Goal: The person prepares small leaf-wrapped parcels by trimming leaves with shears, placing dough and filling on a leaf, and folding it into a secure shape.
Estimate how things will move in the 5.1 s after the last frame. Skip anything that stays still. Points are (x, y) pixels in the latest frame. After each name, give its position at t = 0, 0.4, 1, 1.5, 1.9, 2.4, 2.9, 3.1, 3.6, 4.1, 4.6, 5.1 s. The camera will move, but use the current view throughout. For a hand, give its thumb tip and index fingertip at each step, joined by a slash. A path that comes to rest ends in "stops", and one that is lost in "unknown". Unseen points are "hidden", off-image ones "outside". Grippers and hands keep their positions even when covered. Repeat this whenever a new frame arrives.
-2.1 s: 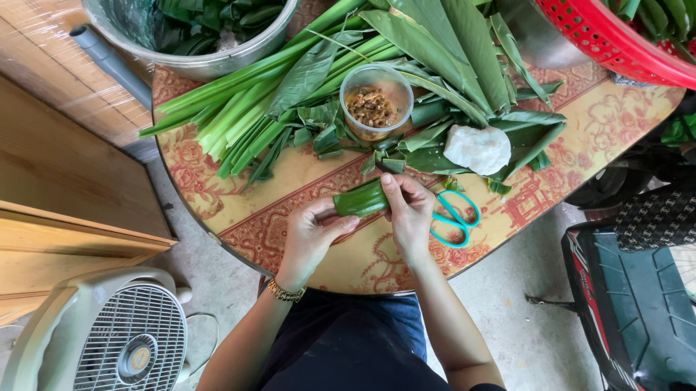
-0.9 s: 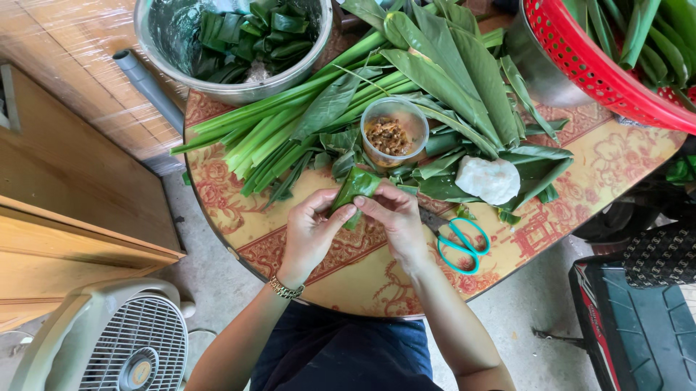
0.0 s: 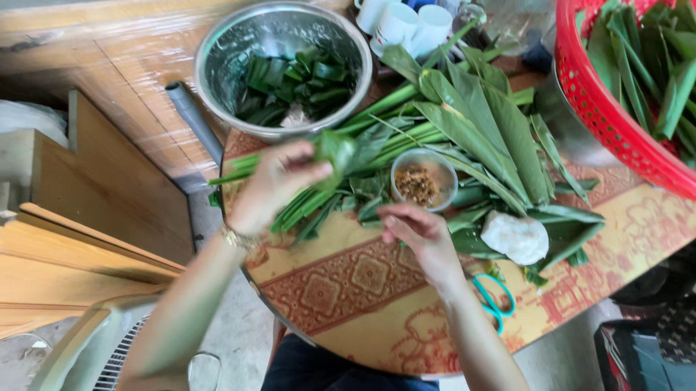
folded green leaf parcel: (334, 155) (285, 95) (291, 101) (296, 108) stops
broad green wrapping leaf: hidden hidden hidden (476, 119) (495, 122) (433, 238) (382, 267) (359, 264) (357, 272) stops
large white dough lump: (514, 237) (514, 237) (514, 237) (514, 237) (514, 237) (514, 237) (514, 237) (514, 237) (512, 221) (500, 220) (488, 220) (486, 218)
left hand: (326, 174)/(327, 165) (283, 106)/(272, 94) (309, 94)/(303, 83) (471, 94)/(479, 94) (483, 101)/(487, 95) (441, 234)/(436, 213) (371, 259)/(381, 248) (419, 264)/(421, 253) (503, 217)/(504, 203) (487, 209)/(492, 202) (458, 216)/(453, 212) (484, 216)/(466, 199)
right hand: (389, 223)/(381, 215) (389, 230)/(382, 231) (418, 219)/(412, 213) (468, 224)/(464, 217) (471, 227)/(464, 221) (512, 229)/(501, 201) (411, 260)/(429, 239) (416, 263)/(455, 229) (522, 231)/(532, 216) (493, 222)/(507, 211) (495, 222)/(507, 216) (490, 225)/(500, 210)

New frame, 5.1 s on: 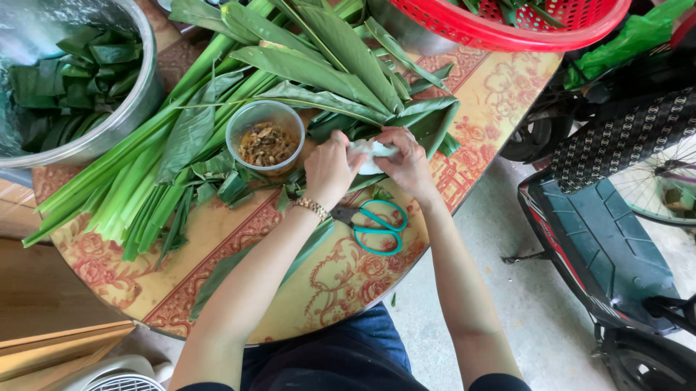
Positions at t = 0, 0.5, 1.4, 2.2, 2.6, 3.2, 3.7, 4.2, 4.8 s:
large white dough lump: (370, 156) (367, 160) (389, 155) stops
small white dough piece: hidden (338, 180) (316, 199) (314, 220) (300, 233) (304, 236) (279, 241) (292, 236) (263, 216)
left hand: (366, 156)/(344, 147) (343, 164)/(341, 164) (302, 195)/(312, 191) (300, 238)/(309, 219) (274, 209)/(290, 223) (297, 258)/(300, 230) (253, 221)/(284, 229) (284, 248)/(250, 203) (241, 212)/(255, 204)
right hand: (377, 162)/(378, 144) (382, 156)/(379, 148) (317, 208)/(314, 178) (315, 212)/(317, 212) (309, 229)/(300, 237) (316, 208)/(301, 227) (299, 250)/(291, 248) (298, 212)/(293, 234) (285, 133)/(277, 125)

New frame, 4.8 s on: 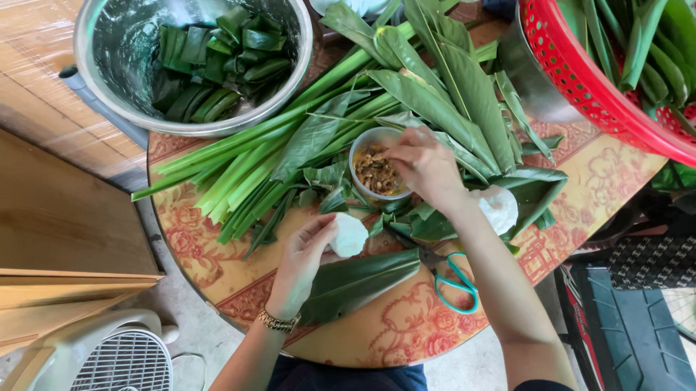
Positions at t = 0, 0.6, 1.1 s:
small white dough piece: (347, 235) (344, 219) (350, 229)
pinch of brown filling: (377, 161) (367, 189) (350, 230)
right hand: (394, 162)/(390, 154) (374, 191)/(373, 186) (356, 228)/(358, 221)

